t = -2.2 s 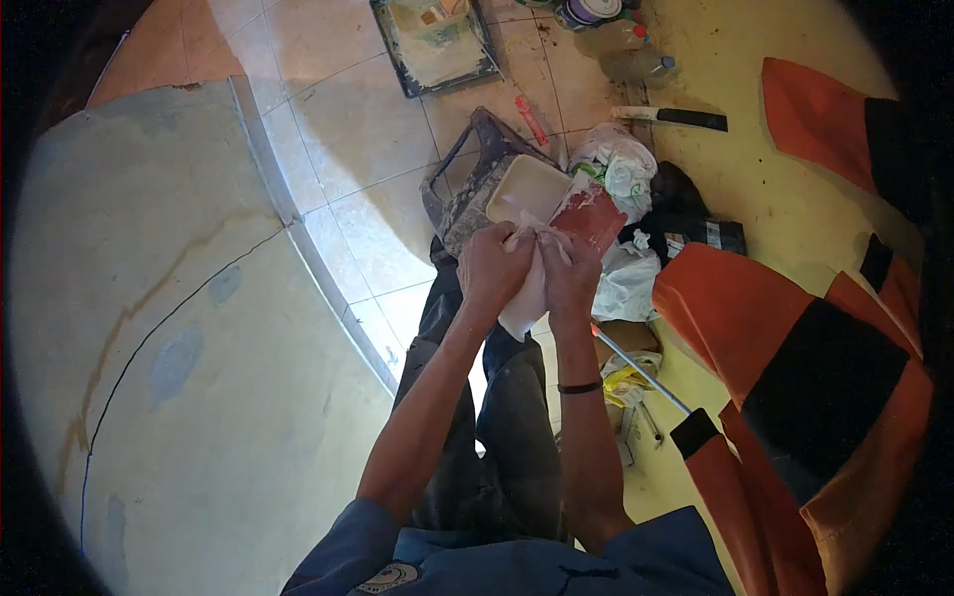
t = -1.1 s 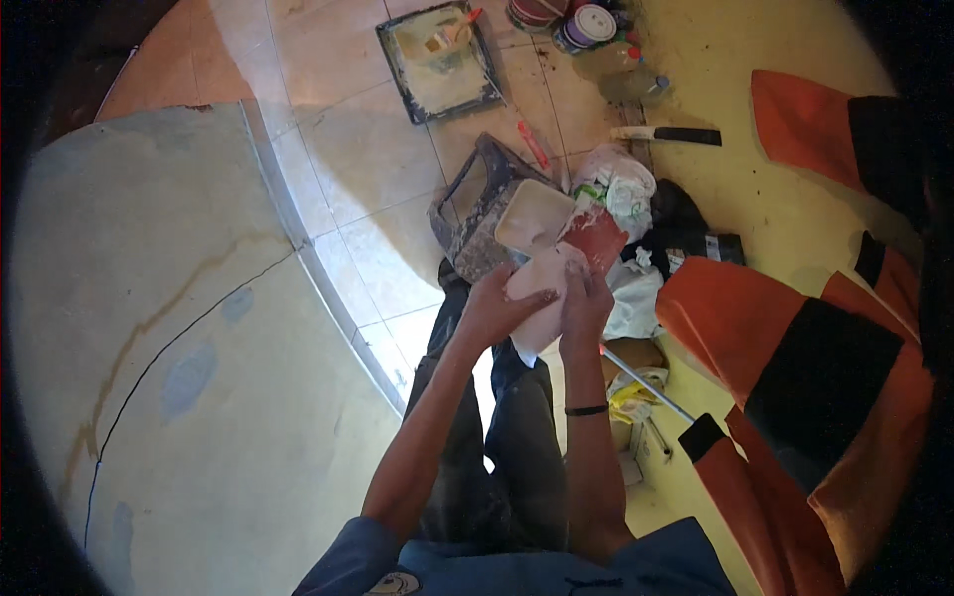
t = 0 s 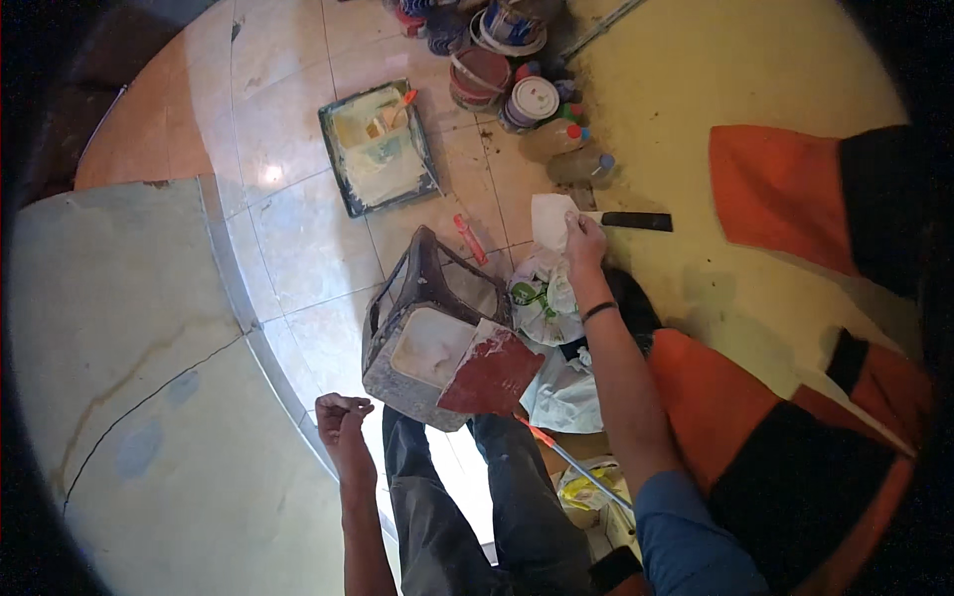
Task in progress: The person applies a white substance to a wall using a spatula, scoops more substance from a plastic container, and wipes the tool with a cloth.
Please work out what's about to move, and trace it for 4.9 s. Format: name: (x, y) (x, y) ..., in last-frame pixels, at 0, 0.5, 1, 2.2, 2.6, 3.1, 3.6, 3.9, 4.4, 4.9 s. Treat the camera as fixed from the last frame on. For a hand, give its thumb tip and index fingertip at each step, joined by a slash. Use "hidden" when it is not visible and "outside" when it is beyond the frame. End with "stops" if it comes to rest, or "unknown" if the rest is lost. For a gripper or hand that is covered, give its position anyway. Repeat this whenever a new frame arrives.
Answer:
white cloth-like bag: (553, 221) (511, 174) (534, 87) (475, 63) stops
rectangular plastic container: (434, 347) (434, 347) (434, 347) (434, 347) (434, 347) (418, 376) (334, 552) outside hidden hidden
red plastic spatula: (490, 371) (490, 371) (490, 371) (490, 371) (490, 371) (475, 377) outside hidden hidden hidden
left hand: (359, 412)/(347, 404) (358, 411)/(351, 401) (358, 442)/(354, 434) (353, 451)/(356, 444) (371, 321)/(383, 317) (391, 349)/(390, 354) (283, 548)/(309, 509) outside unknown
right hand: (567, 214)/(568, 223) (522, 167)/(527, 176) (544, 74)/(545, 80) (540, 217)/(541, 212) (525, 382)/(527, 375) (507, 374)/(512, 348) outside/(475, 582) unknown

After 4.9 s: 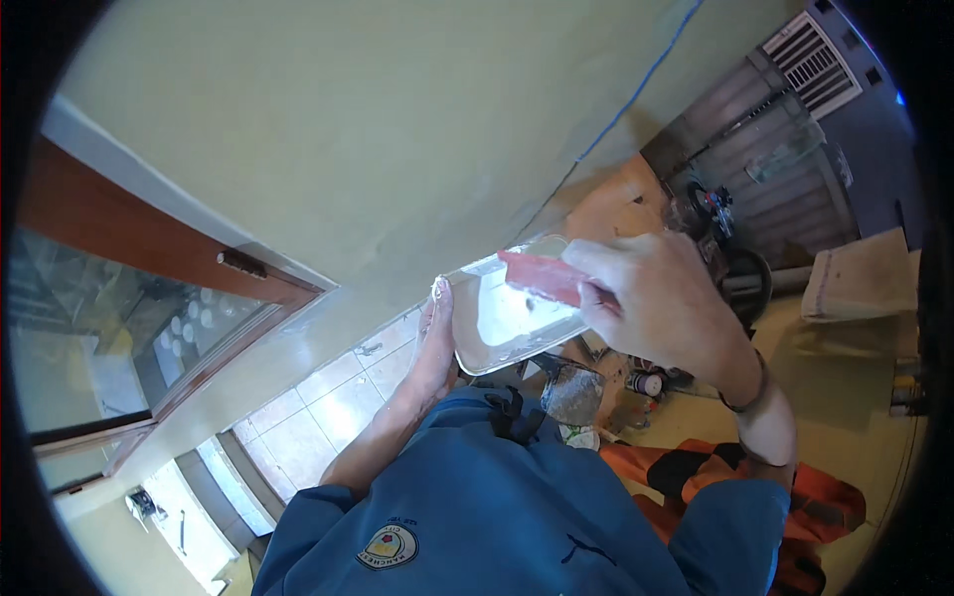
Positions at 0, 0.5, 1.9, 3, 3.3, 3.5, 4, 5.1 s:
rectangular plastic container: (514, 308) (512, 276) (534, 318) (533, 366) (546, 375) (551, 363) (582, 321) (646, 278)
red plastic spatula: (546, 277) (548, 222) (603, 289) (565, 367) (584, 382) (589, 371) (619, 321) (681, 260)
left hand: (441, 277)/(479, 274) (434, 252)/(469, 250) (477, 281)/(502, 281) (482, 338)/(504, 338) (502, 339)/(518, 341) (508, 330)/(521, 331) (536, 300)/(553, 305) (612, 310)/(604, 289)
right hand: (588, 286)/(590, 276) (588, 235)/(595, 221) (629, 315)/(642, 313) (584, 396)/(589, 385) (597, 409)/(603, 395) (602, 398)/(607, 383) (637, 338)/(638, 323) (700, 259)/(696, 251)

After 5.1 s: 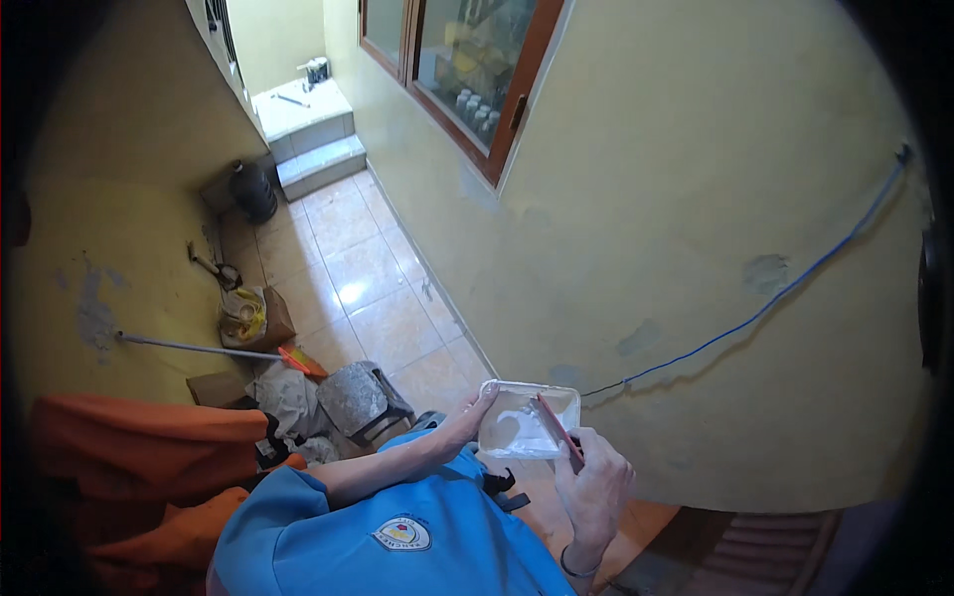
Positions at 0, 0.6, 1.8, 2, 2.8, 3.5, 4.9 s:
rectangular plastic container: (528, 422) (505, 393) (442, 366) (428, 337) (340, 216) (327, 133) (359, 144)
red plastic spatula: (558, 429) (530, 406) (448, 362) hidden hidden hidden (362, 93)
left hand: (492, 383)/(508, 397) (462, 361)/(485, 368) (392, 337)/(420, 341) (381, 301)/(407, 307) (318, 183)/(341, 192) (298, 116)/(314, 124) (330, 127)/(346, 143)
right hand: (565, 444)/(572, 436) (543, 429)/(551, 425) (476, 388)/(471, 372) unknown

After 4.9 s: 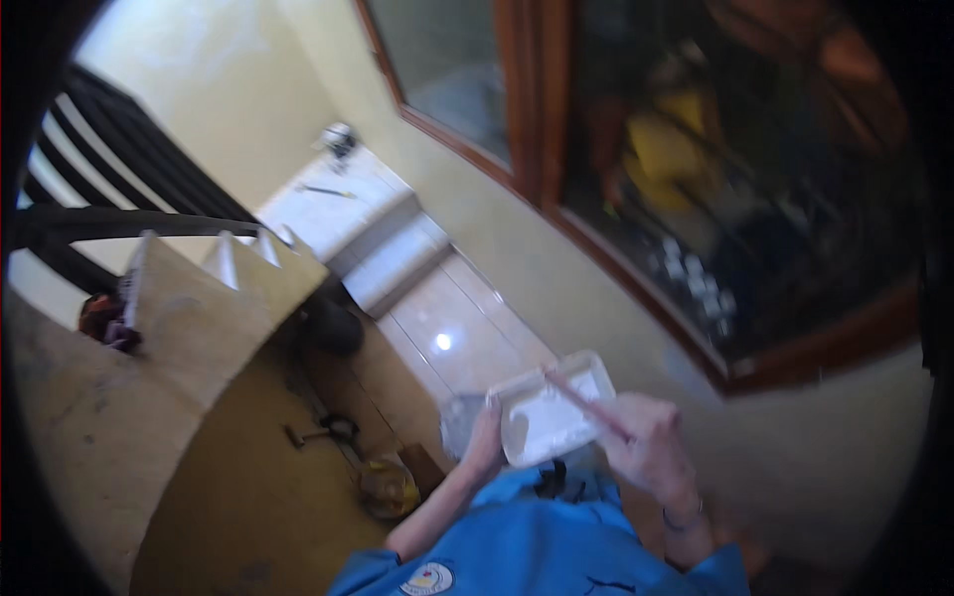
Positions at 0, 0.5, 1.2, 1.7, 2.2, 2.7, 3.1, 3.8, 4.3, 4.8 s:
rectangular plastic container: (553, 408) (677, 531) outside outside (762, 585) (759, 591) outside (748, 589) (739, 585) (734, 578)
red plastic spatula: (583, 402) (731, 559) outside outside outside outside outside (787, 591) (775, 595) (772, 587)
left hand: (490, 394)/(517, 391) (660, 498)/(668, 494) (752, 568)/(745, 570) (777, 571)/(764, 577) (774, 561)/(768, 564) (756, 575)/(756, 571) (741, 589)/(745, 578) (736, 582)/(740, 569) (728, 575)/(734, 565) (721, 569)/(726, 557)
right hand: (601, 425)/(599, 411) (728, 576)/(736, 564) outside outside outside outside/(793, 595) outside outside/(795, 593) outside outside/(778, 592)

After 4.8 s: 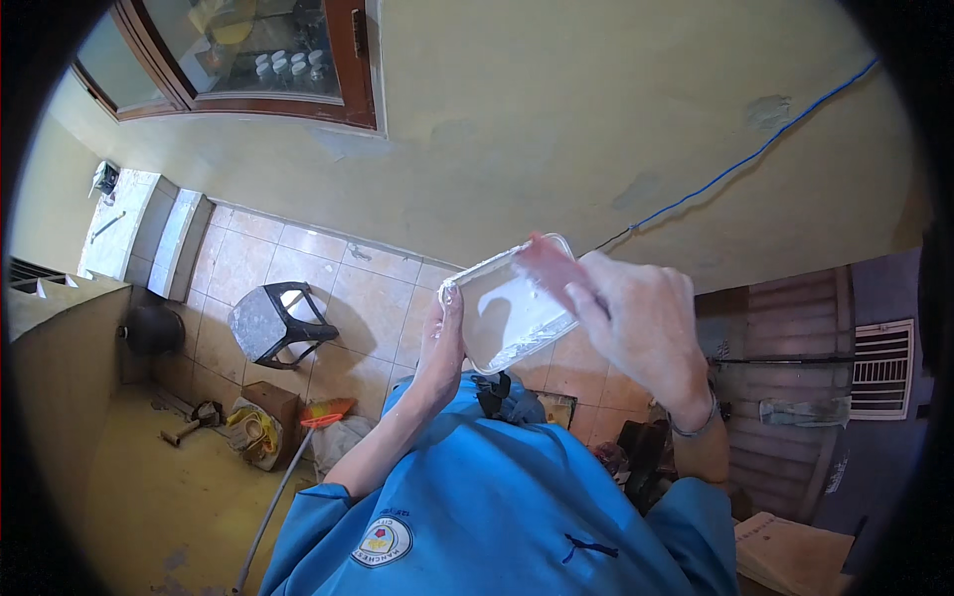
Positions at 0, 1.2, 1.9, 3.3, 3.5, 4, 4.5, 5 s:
rectangular plastic container: (513, 302) (509, 303) (501, 306) (515, 317) (515, 318) (513, 324) stops
red plastic spatula: (555, 271) (562, 277) (539, 296) (570, 286) (577, 285) (572, 299) (578, 304) (558, 309)
left hand: (449, 285)/(481, 281) (452, 286)/(478, 279) (450, 299)/(473, 287) (464, 305)/(494, 300) (460, 308)/(490, 305) stops
right hand: (577, 292)/(587, 281) (575, 294)/(589, 287) (565, 308)/(575, 297) (579, 303)/(596, 299) (583, 298)/(598, 295) (584, 304)/(599, 301) (592, 303)/(609, 305) (575, 309)/(594, 308)

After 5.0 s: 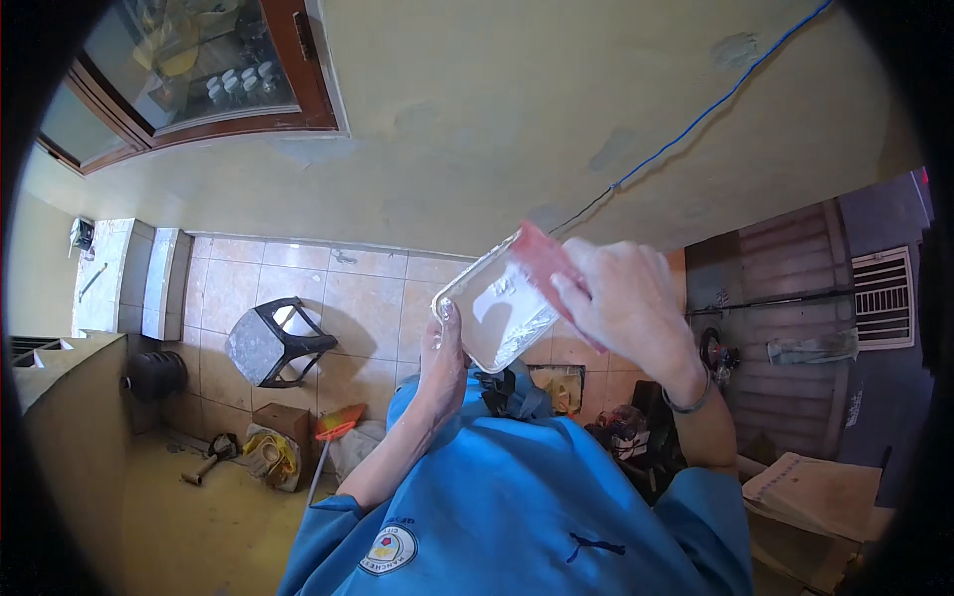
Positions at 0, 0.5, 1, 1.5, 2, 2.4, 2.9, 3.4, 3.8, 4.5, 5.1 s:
rectangular plastic container: (499, 302) (499, 301) (513, 314) (516, 318) (535, 310) (554, 285) (568, 274) (559, 251) (548, 250) (491, 239) (508, 238)
red plastic spatula: (550, 276) (550, 268) (577, 290) (582, 307) (595, 297) (615, 312) (595, 301) (608, 282) (603, 282) (537, 264) (552, 258)
left hand: (446, 299)/(475, 289) (445, 300)/(473, 289) (468, 305)/(493, 300) (469, 305)/(494, 299) (490, 286)/(510, 285) (516, 269)/(533, 270) (535, 263)/(538, 260) (524, 240)/(528, 238) (507, 239)/(514, 239) (460, 227)/(470, 227) (480, 219)/(493, 228)
right hand: (567, 272)/(587, 268) (559, 276)/(579, 272) (586, 296)/(605, 294) (591, 311)/(607, 311) (601, 299)/(620, 299) (627, 296)/(638, 298) (612, 287)/(608, 284) (630, 280)/(628, 274) (623, 285)/(622, 281) (553, 264)/(554, 260) (569, 261)/(568, 254)

